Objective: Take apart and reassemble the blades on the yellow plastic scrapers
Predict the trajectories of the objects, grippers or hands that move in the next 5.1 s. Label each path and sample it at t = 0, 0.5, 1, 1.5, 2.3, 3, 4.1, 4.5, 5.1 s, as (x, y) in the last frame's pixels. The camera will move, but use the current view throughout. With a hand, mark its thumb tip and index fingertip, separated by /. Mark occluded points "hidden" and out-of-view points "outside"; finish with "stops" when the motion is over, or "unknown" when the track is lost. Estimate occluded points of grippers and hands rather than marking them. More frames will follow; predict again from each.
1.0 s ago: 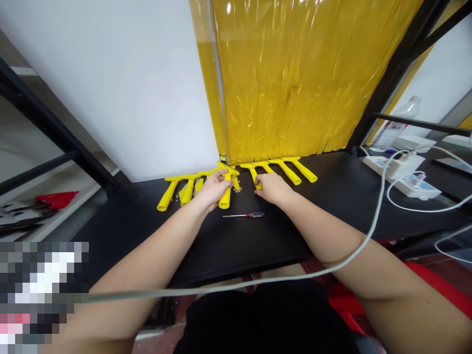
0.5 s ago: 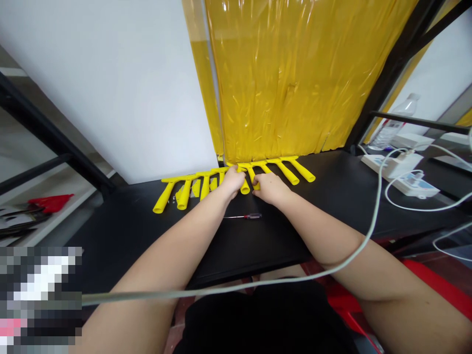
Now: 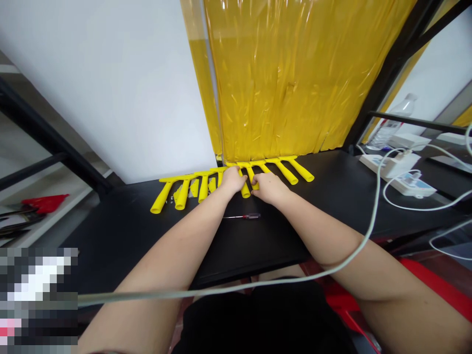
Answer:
yellow plastic scraper: (243, 183) (232, 182) stops
yellow plastic scraper: (221, 177) (221, 177) (221, 177) (221, 177) (221, 177) (215, 187) (205, 171) (207, 174) (213, 172)
left hand: (245, 177)/(242, 170) (229, 182)/(234, 179) (247, 195)/(250, 182) (244, 194)/(247, 182) (222, 182)/(221, 178) (222, 185)/(222, 186) (219, 177)/(221, 172) (221, 179)/(223, 174) (228, 180)/(232, 173)
right hand: (253, 192)/(252, 185) (253, 194)/(252, 186) (254, 193)/(252, 186) (254, 193)/(253, 186) (254, 194)/(252, 183) (254, 194)/(252, 183) (242, 197)/(238, 189) (242, 198)/(239, 189) (241, 181)/(237, 178)

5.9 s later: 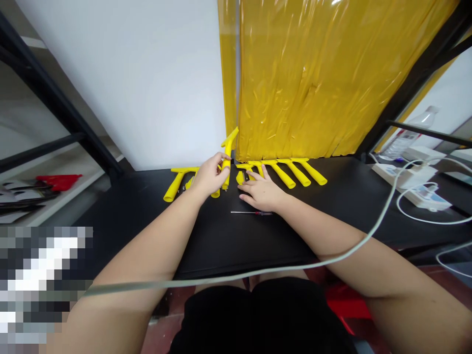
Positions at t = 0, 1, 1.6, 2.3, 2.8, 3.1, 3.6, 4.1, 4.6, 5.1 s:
yellow plastic scraper: (227, 160) (230, 161) (274, 153) (277, 149) (275, 150) (274, 150) (274, 150) (272, 151) stops
yellow blade cover plate: (240, 178) (236, 203) (241, 208) stops
small silver screws: hidden hidden hidden hidden hidden (246, 186) (245, 189) (249, 193) (251, 196) hidden
left hand: (226, 168)/(230, 161) (230, 168)/(233, 163) (244, 174)/(248, 169) (245, 185)/(250, 185) (243, 184)/(249, 185) (243, 185)/(248, 187) (244, 187)/(250, 190) (245, 195)/(251, 197) (247, 197)/(254, 200) (242, 204)/(244, 208)
right hand: (240, 196)/(238, 191) (240, 209)/(237, 203) (263, 158)/(266, 162) (271, 158)/(276, 161) (271, 160)/(275, 164) (271, 161)/(275, 165) (270, 161)/(274, 165) (270, 162)/(273, 166) stops

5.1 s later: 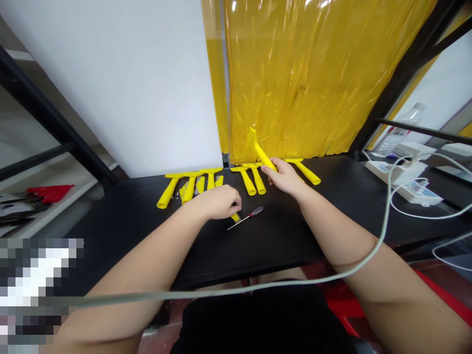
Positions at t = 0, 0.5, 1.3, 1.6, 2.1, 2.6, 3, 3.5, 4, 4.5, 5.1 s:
yellow plastic scraper: (263, 155) (244, 180) (285, 145) (293, 145) (312, 140) (311, 159) (310, 159) (262, 160) (212, 167) (210, 190) (212, 193)
small screwdriver: (247, 217) (247, 217) (247, 217) (247, 217) (247, 217) (247, 217) (247, 217) (247, 217) (245, 216) (267, 216) (269, 214)
left hand: (237, 208)/(239, 212) (233, 206)/(235, 208) (247, 193)/(252, 188) (241, 191)/(247, 187) (247, 192)/(250, 186) (248, 191)/(250, 186) (248, 192)/(251, 185) (242, 177)/(245, 169) (223, 153)/(223, 158) (223, 179)/(221, 180) (225, 180)/(227, 182)
right hand: (262, 167)/(265, 169) (256, 189)/(254, 184) (277, 159)/(280, 159) (286, 155)/(289, 156) (307, 148)/(308, 148) (306, 175)/(311, 173) (306, 175)/(311, 174) (262, 176)/(263, 171) (251, 209)/(246, 209) (274, 215)/(267, 213) (240, 210)/(234, 213)

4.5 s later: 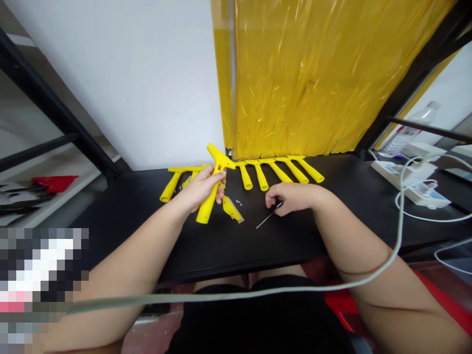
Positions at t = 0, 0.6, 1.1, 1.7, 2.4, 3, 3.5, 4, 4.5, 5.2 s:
yellow blade cover plate: (232, 208) (232, 208) (228, 207) (228, 210) (227, 211) (260, 199) (258, 202) stops
metal scraper blade: (240, 219) (240, 219) (240, 219) (240, 219) (240, 219) (240, 219) (240, 219) (240, 219) (240, 219) (223, 238)
right hand: (277, 212)/(270, 210) (243, 206)/(237, 209) (232, 216)/(239, 212) (235, 219)/(235, 213) (239, 212)/(236, 211) (275, 198)/(271, 197) (261, 202)/(260, 201) (237, 222)/(235, 225) (247, 211)/(245, 212) (241, 236)/(235, 237)

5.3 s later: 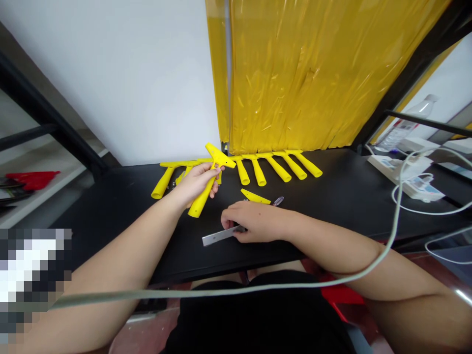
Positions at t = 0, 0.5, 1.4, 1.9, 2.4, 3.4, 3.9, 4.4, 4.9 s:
yellow plastic scraper: (209, 183) (210, 192) (221, 198) (222, 196) (224, 195) (227, 185) (223, 180) (225, 185) (227, 186)
yellow blade cover plate: (254, 197) (254, 197) (254, 197) (254, 197) (254, 197) (254, 197) (255, 196) (254, 195) (262, 173)
metal scraper blade: (220, 236) (256, 174) (249, 176) (251, 186) (249, 187) (249, 179) (238, 177) (241, 183) (243, 185)
left hand: (223, 170)/(223, 171) (227, 182)/(226, 185) (238, 198)/(237, 181) (239, 196)/(238, 173) (239, 196)/(240, 174) (232, 191)/(250, 189) (223, 187)/(237, 185) (225, 193)/(240, 191) (227, 194)/(241, 193)
right hand: (238, 233)/(228, 233) (258, 187)/(257, 180) (254, 179)/(253, 178) (248, 189)/(251, 180) (244, 192)/(247, 186) (251, 175)/(251, 182) (252, 201)/(244, 200) (259, 203)/(256, 199) (261, 180)/(258, 172)

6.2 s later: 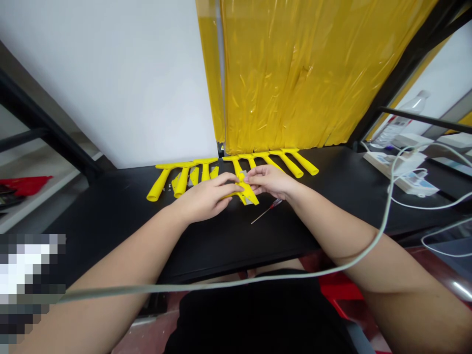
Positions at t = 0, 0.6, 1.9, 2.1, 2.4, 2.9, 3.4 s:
yellow blade cover plate: (249, 192) (248, 192) (246, 203) (245, 203) (243, 202) stops
left hand: (229, 196)/(243, 192) (231, 198)/(245, 196) (229, 205)/(252, 203) (230, 205)/(251, 203) (231, 204)/(246, 204) (232, 202)/(237, 203) (233, 199)/(236, 197)
right hand: (242, 181)/(246, 179) (243, 177)/(248, 180) (239, 187)/(243, 188) (239, 188)/(243, 187) (239, 188)/(243, 188) (238, 185)/(246, 185) (238, 187)/(240, 184)

